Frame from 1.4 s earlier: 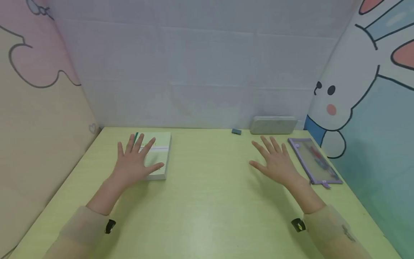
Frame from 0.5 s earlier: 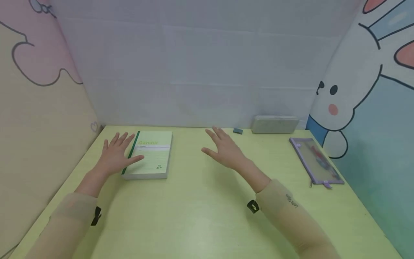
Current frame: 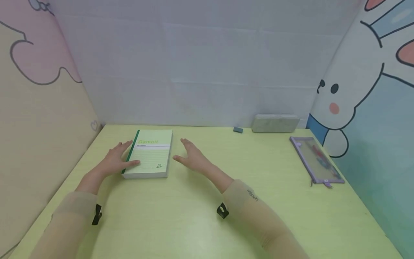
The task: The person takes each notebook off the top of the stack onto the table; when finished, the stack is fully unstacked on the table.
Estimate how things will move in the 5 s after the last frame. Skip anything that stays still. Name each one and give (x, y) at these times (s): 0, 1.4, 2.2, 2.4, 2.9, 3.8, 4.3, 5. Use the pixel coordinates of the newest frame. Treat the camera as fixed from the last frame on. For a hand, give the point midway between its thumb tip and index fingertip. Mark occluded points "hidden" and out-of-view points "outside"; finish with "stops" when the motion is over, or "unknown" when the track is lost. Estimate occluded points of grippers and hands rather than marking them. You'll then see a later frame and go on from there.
green Gambit notebook: (149, 151) (152, 150) (174, 141) (181, 142) (194, 147) (195, 154) stops
left hand: (134, 151) (136, 151) (157, 143) (165, 144) (179, 149) (181, 160) (180, 158) (156, 147)
right hand: (177, 147) (167, 156) (188, 146) (195, 146) (208, 150) (208, 160) (208, 159) (196, 148)

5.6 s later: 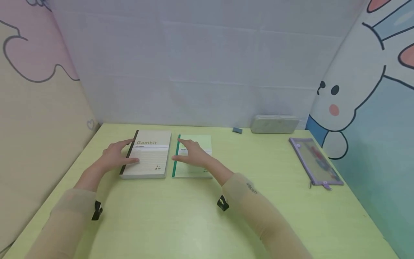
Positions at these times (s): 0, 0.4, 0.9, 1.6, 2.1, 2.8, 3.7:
beige Gambit notebook with black spine: (148, 152) (148, 152) (148, 151) (149, 150) (156, 145) (172, 138) (208, 135)
left hand: (135, 149) (133, 152) (133, 152) (134, 152) (136, 144) (151, 137) (189, 134)
right hand: (174, 148) (166, 155) (162, 159) (164, 158) (169, 154) (186, 146) (221, 141)

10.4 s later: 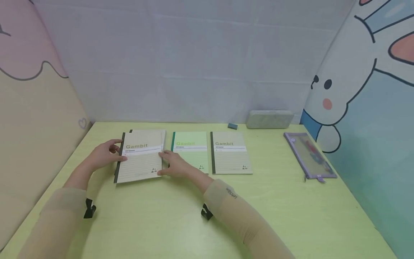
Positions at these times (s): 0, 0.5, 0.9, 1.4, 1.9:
beige Gambit notebook with black spine: (141, 155) (148, 153) (159, 146) (178, 136) (200, 132)
left hand: (123, 149) (129, 147) (140, 140) (157, 132) (179, 129)
right hand: (157, 163) (164, 162) (174, 150) (191, 140) (212, 134)

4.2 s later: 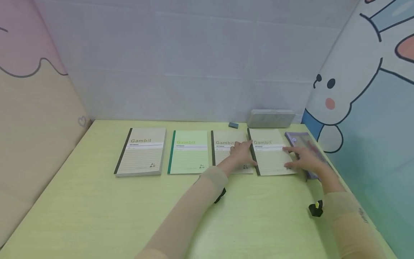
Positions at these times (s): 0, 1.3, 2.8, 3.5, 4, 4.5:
left hand: (254, 151) (241, 142) (144, 134) (126, 141) (127, 147) (129, 147)
right hand: (282, 156) (265, 140) (184, 135) (161, 150) (157, 155) (157, 157)

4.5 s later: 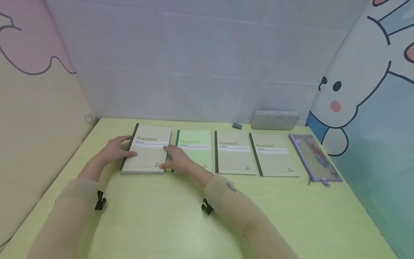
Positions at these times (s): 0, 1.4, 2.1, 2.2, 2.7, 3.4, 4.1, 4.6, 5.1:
beige Gambit notebook with black spine: (148, 147) (148, 147) (138, 172) (135, 175) (131, 197) (128, 211) stops
left hand: (133, 145) (131, 140) (124, 163) (122, 166) (119, 186) (118, 201) (120, 184) (128, 151) (129, 144)
right hand: (161, 156) (164, 152) (160, 167) (158, 170) (151, 193) (149, 206) (151, 193) (160, 163) (163, 151)

